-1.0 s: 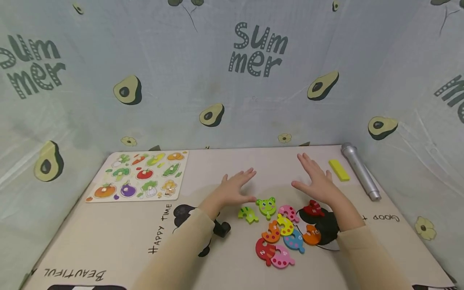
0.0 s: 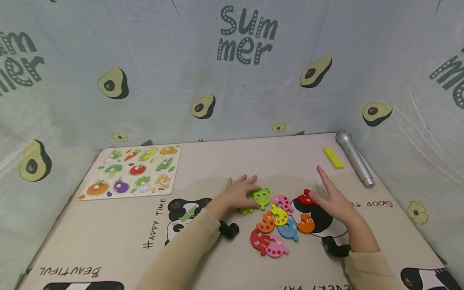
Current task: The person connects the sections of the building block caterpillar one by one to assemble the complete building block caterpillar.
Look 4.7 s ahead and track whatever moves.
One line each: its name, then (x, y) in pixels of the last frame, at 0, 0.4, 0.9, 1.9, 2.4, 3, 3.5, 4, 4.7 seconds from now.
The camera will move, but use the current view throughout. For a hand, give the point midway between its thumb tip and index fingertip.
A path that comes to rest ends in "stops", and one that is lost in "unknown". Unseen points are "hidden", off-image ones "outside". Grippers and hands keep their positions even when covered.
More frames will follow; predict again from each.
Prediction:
green caterpillar head block: (262, 197) (258, 194) (242, 189) (227, 186) (222, 192) stops
red number 2 block: (260, 240) (260, 240) (260, 240) (260, 240) (260, 240) (260, 240) (256, 239) (235, 219) (220, 208)
left hand: (258, 197) (254, 194) (237, 188) (222, 185) (215, 190) stops
right hand: (309, 179) (309, 180) (307, 181) (307, 181) (260, 216) (252, 242) (254, 239) (232, 220) (216, 206)

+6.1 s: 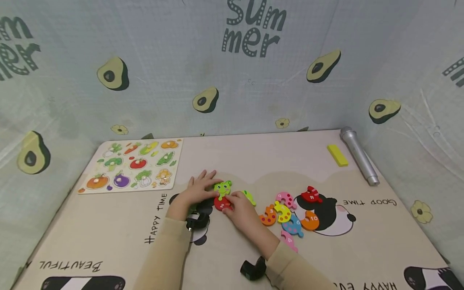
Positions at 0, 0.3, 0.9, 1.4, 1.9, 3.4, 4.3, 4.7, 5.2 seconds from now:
orange number 3 block with dots: (268, 217) (268, 217) (265, 217) (257, 215) (232, 212) stops
right hand: (220, 202) (223, 200) (264, 216) (253, 216) (228, 211) (236, 205) (293, 210) (294, 217) (279, 241)

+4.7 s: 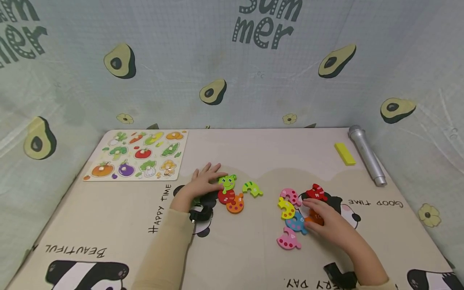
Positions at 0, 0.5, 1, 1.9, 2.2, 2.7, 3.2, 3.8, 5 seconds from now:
pink number 4 block: (288, 239) (288, 239) (286, 238) (254, 208) (247, 198) stops
light green body block: (252, 188) (252, 188) (252, 188) (252, 188) (252, 188) (252, 188) (252, 188) (247, 179) (252, 186)
right hand: (299, 214) (283, 238) (278, 239) (249, 209) (243, 198) (240, 194) (240, 196) (251, 183) (249, 186)

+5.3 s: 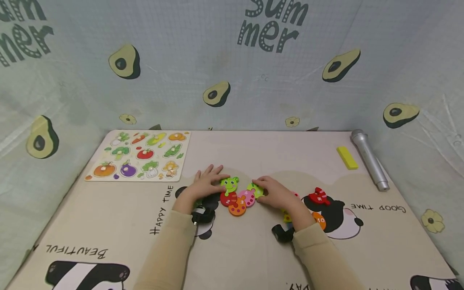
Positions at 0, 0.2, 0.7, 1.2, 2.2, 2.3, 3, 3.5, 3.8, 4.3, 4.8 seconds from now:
blue number 6 block: hidden hidden (299, 226) (298, 224) (293, 207) (281, 203) (265, 198) stops
right hand: (251, 190) (253, 186) (298, 193) (295, 220) (286, 206) (275, 201) (260, 197) (261, 199) (276, 207) (279, 214) (277, 208)

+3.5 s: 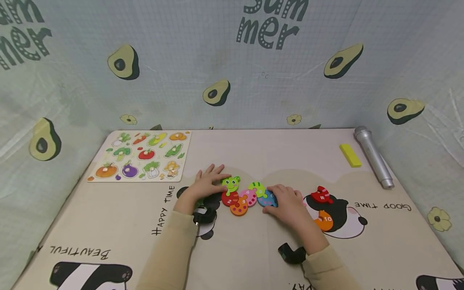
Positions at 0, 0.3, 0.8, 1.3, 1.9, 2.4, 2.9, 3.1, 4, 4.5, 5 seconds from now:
yellow number 7 block: (288, 213) (288, 213) (290, 213) (287, 209) (277, 208) stops
red number 8 block: (322, 196) (322, 196) (322, 196) (322, 196) (322, 196) (322, 196) (321, 196) (321, 196) (319, 189) (291, 200) (288, 199)
pink number 9 block: (295, 195) (295, 195) (295, 195) (295, 195) (295, 195) (295, 195) (295, 195) (295, 195) (295, 195) (293, 189) (292, 184)
right hand: (263, 198) (277, 206) (280, 214) (278, 208) (269, 206) (292, 197) (318, 198) (316, 196) (311, 190) (284, 201) (283, 198)

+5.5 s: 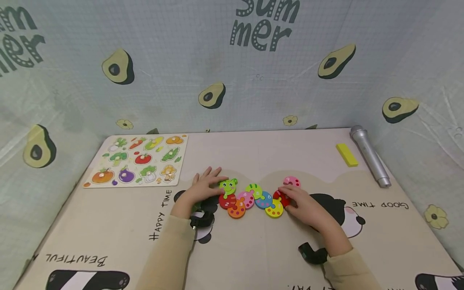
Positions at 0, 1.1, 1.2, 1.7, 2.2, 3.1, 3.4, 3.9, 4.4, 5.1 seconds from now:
pink number 9 block: (291, 182) (291, 182) (291, 182) (290, 182) (294, 191) (290, 192) stops
orange number 10 tail block: (319, 224) (319, 224) (319, 224) (319, 224) (319, 224) (319, 224) (319, 224) (321, 221) (312, 210) (301, 201)
right hand: (279, 198) (278, 200) (278, 201) (288, 187) (291, 189) (284, 194) (289, 191) (314, 217) (304, 207) (293, 200)

